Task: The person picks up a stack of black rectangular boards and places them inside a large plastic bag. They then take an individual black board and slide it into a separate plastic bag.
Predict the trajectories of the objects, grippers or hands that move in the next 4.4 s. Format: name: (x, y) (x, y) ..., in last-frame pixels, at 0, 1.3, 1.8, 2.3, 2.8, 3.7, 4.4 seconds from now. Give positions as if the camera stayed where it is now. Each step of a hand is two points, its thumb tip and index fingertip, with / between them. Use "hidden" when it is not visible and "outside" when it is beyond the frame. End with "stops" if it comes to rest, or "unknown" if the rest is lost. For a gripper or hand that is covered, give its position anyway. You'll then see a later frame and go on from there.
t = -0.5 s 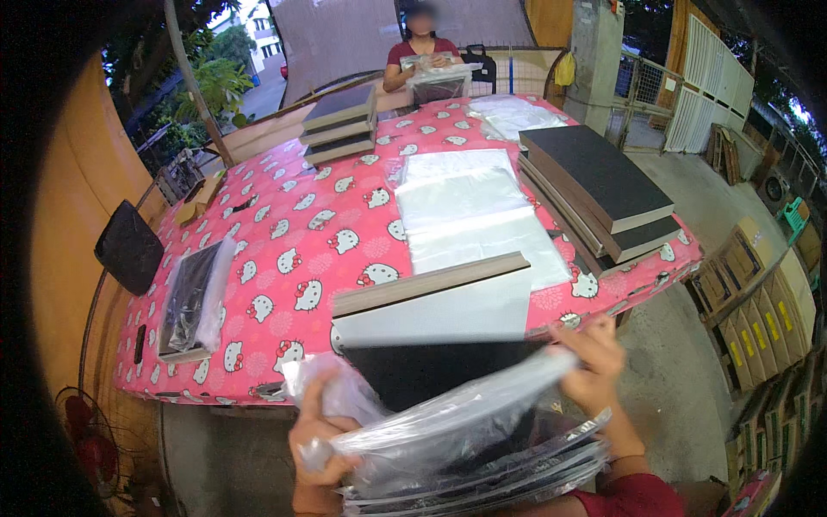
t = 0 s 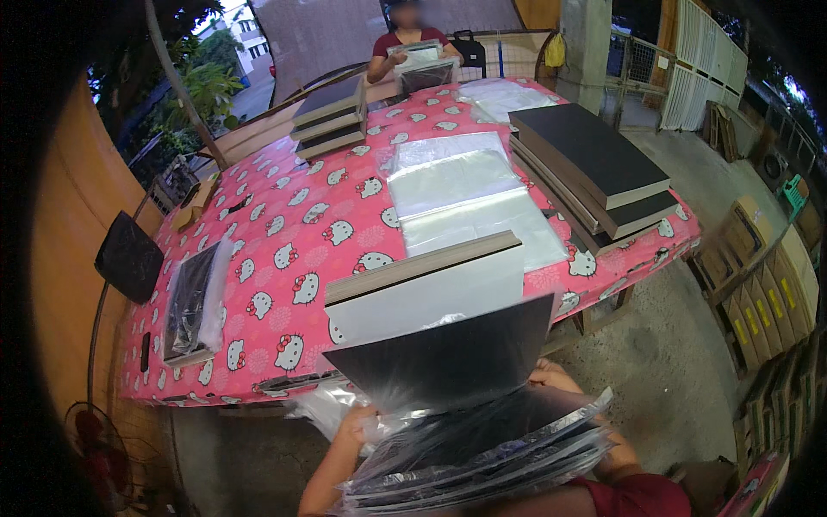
clear plastic bag: (433, 433) (370, 360) (428, 380) (447, 385) (425, 398) (450, 374) (420, 355)
black rectangular board: (446, 368) (469, 438) stops
gray-faced rectangular board: (426, 300) (426, 300) (426, 300) (426, 300) (457, 421) (449, 425) (456, 410)
left hand: (385, 409)/(391, 414) (322, 340)/(359, 292) (389, 333)/(372, 314) (373, 375)/(381, 362) (330, 390)/(353, 396) (354, 407)/(377, 383) (322, 340)/(334, 334)
right hand: (528, 373)/(526, 366) (399, 333)/(396, 313) (451, 314)/(450, 305) (464, 313)/(466, 300) (488, 398)/(480, 390) (524, 316)/(513, 320) (509, 293)/(513, 249)

